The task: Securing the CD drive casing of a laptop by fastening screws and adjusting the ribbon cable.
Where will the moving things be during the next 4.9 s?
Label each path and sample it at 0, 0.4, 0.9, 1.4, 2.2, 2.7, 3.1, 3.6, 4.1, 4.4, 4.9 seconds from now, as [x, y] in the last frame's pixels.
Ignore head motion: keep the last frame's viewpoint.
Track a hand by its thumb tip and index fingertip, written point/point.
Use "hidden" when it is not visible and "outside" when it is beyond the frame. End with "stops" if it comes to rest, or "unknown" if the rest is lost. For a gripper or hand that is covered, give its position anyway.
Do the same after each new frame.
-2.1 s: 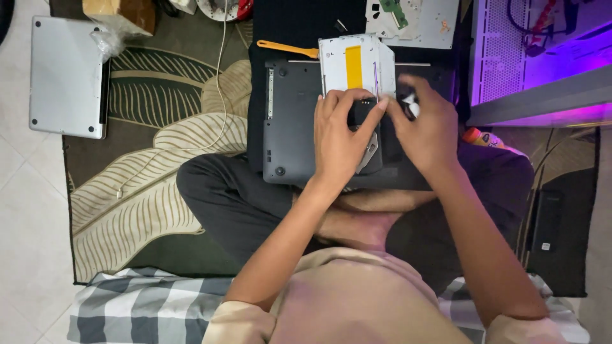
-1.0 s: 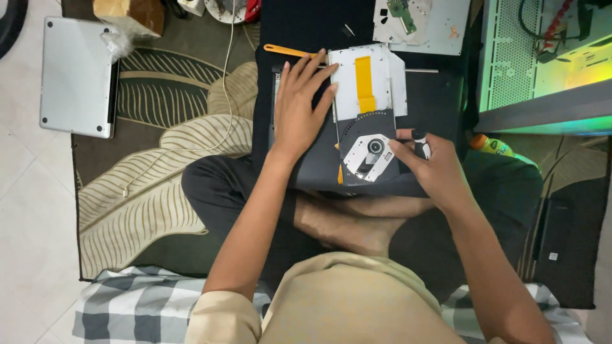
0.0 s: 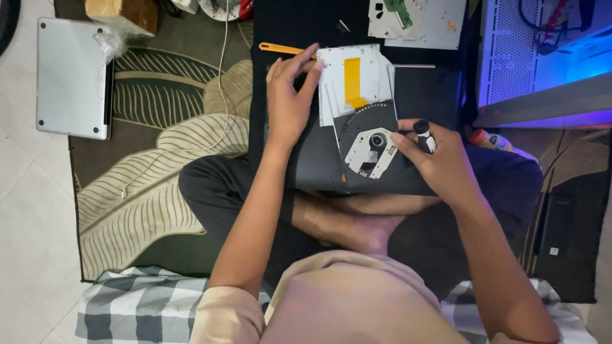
black CD drive tray mechanism: [370, 143] [387, 143] [390, 151] [403, 156] [406, 154] [410, 144] [407, 142] stops
silver drive casing with yellow ribbon: [355, 79] [382, 87] [386, 94] [384, 92] [385, 100] [360, 108] stops
black and white screwdriver: [426, 137] [451, 137] [449, 142] [454, 140] [455, 125] [442, 109] [424, 90] [407, 93] [429, 100] [482, 165] [466, 168]
left hand: [320, 66]/[318, 45] [320, 70]/[319, 53] [344, 89]/[347, 79] [341, 85]/[342, 81] [369, 83]/[390, 67] [346, 83]/[357, 69] [359, 84]/[370, 64] [361, 86]/[371, 68] [359, 83]/[371, 67] [346, 74]/[354, 62] [322, 119]/[317, 110]
right hand: [394, 139]/[395, 126] [417, 138]/[417, 126] [418, 146]/[418, 133] [425, 146]/[420, 133] [427, 134]/[418, 126] [423, 125]/[416, 115] [402, 96]/[404, 70] [403, 98]/[393, 75] [402, 98]/[413, 69] [460, 146]/[465, 152] [434, 155]/[443, 156]

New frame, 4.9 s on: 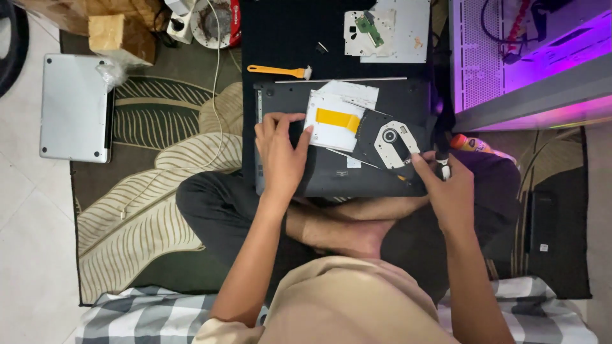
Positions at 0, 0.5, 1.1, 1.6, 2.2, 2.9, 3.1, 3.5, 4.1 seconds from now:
black CD drive tray mechanism: [390, 142] [401, 136] [382, 138] [389, 106] [385, 140] [384, 142] [380, 141] [375, 142] [370, 137]
silver drive casing with yellow ribbon: [339, 116] [340, 119] [312, 117] [310, 104] [319, 145] [316, 147] stops
black and white screwdriver: [444, 166] [456, 155] [441, 149] [447, 121] [439, 134] [432, 148] [431, 146] [406, 156] [376, 149]
left hand: [308, 129]/[303, 121] [302, 121]/[300, 117] [286, 127]/[282, 104] [276, 115]/[277, 108] [281, 142]/[283, 145] [281, 135]/[295, 137] [263, 143]/[297, 134] [274, 135]/[297, 128] [311, 186]/[308, 124]
right hand: [413, 156]/[422, 157] [429, 145]/[427, 149] [413, 145]/[422, 132] [417, 116]/[428, 115] [425, 146]/[413, 142] [414, 141]/[409, 133] [416, 143]/[410, 135] [385, 155]/[381, 134] [356, 159]/[354, 130]

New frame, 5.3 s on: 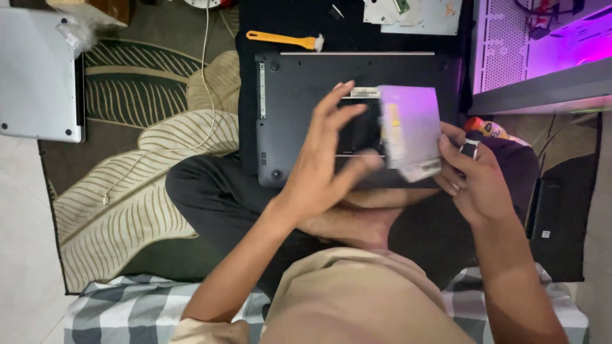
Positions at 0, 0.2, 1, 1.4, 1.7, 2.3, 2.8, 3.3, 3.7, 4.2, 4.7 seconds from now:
black CD drive tray mechanism: [368, 129] [381, 127] [380, 125] [401, 130] [411, 132] [411, 130] [405, 128] [412, 125] [420, 120] [420, 120] [403, 127]
silver drive casing with yellow ribbon: [410, 131] [428, 121] [454, 131] [457, 139] [458, 144] [457, 141] [453, 137] [373, 111] [337, 115] [350, 111] [350, 118]
black and white screwdriver: [470, 147] [475, 147] [493, 160] [495, 166] [493, 170] [492, 167] [502, 164] [447, 141] [397, 148] [464, 144] [393, 143]
left hand: [376, 158]/[364, 109] [361, 142]/[368, 126] [359, 139]/[364, 129] [416, 161]/[416, 123] [424, 159]/[433, 120] [427, 152]/[432, 122] [407, 147]/[423, 116] [362, 168]/[342, 134] [330, 153]/[360, 116] [326, 137]/[344, 112] [330, 141]/[346, 115]
right hand: [440, 142]/[426, 129] [447, 140]/[430, 133] [472, 150]/[459, 129] [473, 155]/[460, 141] [472, 158]/[462, 145] [472, 158]/[458, 141] [480, 152]/[466, 133] [414, 130]/[411, 112] [367, 137]/[372, 117] [435, 125]/[433, 110] [372, 151]/[379, 118]

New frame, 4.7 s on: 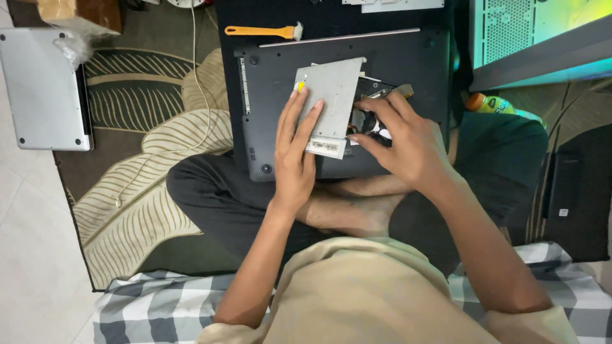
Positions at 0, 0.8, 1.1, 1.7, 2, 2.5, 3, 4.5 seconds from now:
silver drive casing with yellow ribbon: [327, 105] [323, 105] [325, 100] [331, 107] [331, 107] [333, 109] [338, 112] [331, 100]
black and white screwdriver: [377, 127] [385, 123] [393, 121] [451, 96] [451, 94] [380, 127] [382, 124] [425, 118]
right hand: [356, 137]/[360, 103] [364, 126]/[372, 104] [374, 119]/[377, 94] [432, 83]/[433, 73] [429, 82]/[430, 74] [359, 134]/[369, 108] [365, 137]/[376, 108] [402, 103]/[429, 82]

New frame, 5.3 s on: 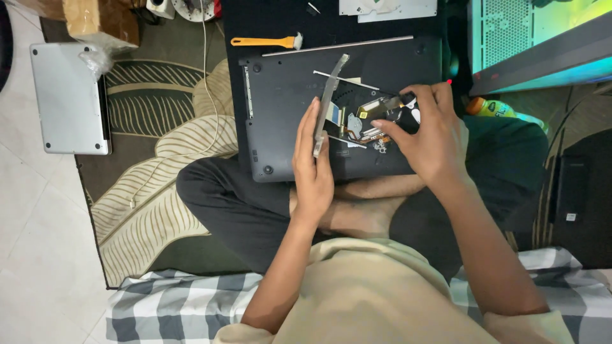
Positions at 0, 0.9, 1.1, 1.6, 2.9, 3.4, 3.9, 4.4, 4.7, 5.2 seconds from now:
black CD drive tray mechanism: [367, 118] [370, 116] [372, 115] [389, 133] [395, 143] [395, 131] [397, 131] [397, 125] [394, 125] [383, 131]
silver drive casing with yellow ribbon: [328, 105] [313, 111] [324, 118] [348, 124] [339, 124] [315, 112] [310, 114] [308, 113] [309, 115] [311, 139]
black and white screwdriver: [412, 108] [428, 113] [439, 114] [431, 131] [444, 131] [464, 120] [476, 117] [479, 110] [478, 109] [453, 109]
left hand: [322, 135]/[318, 103] [314, 139]/[309, 112] [320, 142]/[316, 115] [323, 140]/[343, 125] [312, 142]/[299, 144] [285, 132]/[278, 134] [281, 131]/[275, 134] [276, 133]/[269, 137] [274, 132]/[278, 131] [322, 89]/[323, 69]
right hand: [380, 122]/[406, 92] [394, 111]/[404, 94] [411, 106]/[415, 93] [407, 114]/[414, 106] [416, 116]/[422, 106] [433, 107]/[436, 98] [441, 106]/[443, 96] [444, 100]/[450, 90] [442, 100]/[448, 91] [421, 101]/[421, 90]

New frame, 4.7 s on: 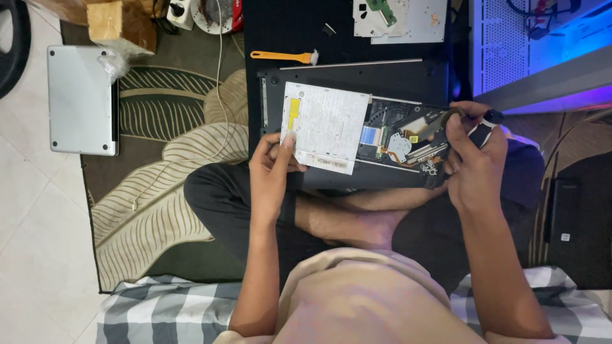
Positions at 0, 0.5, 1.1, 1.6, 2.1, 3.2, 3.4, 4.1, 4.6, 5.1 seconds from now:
black CD drive tray mechanism: [404, 140] [392, 145] [391, 150] [395, 145] [391, 142] [326, 175] [324, 170] [304, 165] [305, 168] [309, 164]
silver drive casing with yellow ribbon: [324, 127] [323, 150] [325, 158] [326, 148] [310, 143] [285, 101] [289, 91] [265, 94] stops
black and white screwdriver: [483, 129] [460, 127] [453, 124] [458, 124] [458, 124] [369, 209] [351, 226] [389, 117] [357, 111] [355, 115]
left hand: [290, 140]/[293, 140] [341, 103]/[342, 85] [369, 110]/[366, 118] [340, 88]/[339, 70] [303, 127]/[300, 117] [244, 132]/[310, 85] [251, 125]/[314, 80] [226, 132]/[287, 79] [224, 135]/[288, 80] [230, 131]/[289, 78]
right hand: [450, 119]/[455, 111] [430, 119]/[429, 109] [422, 120]/[418, 110] [427, 120]/[425, 112] [433, 115]/[431, 109] [334, 220]/[318, 228] [332, 216]/[313, 221] [381, 125]/[387, 104] [354, 120]/[356, 94] [374, 116]/[374, 105]

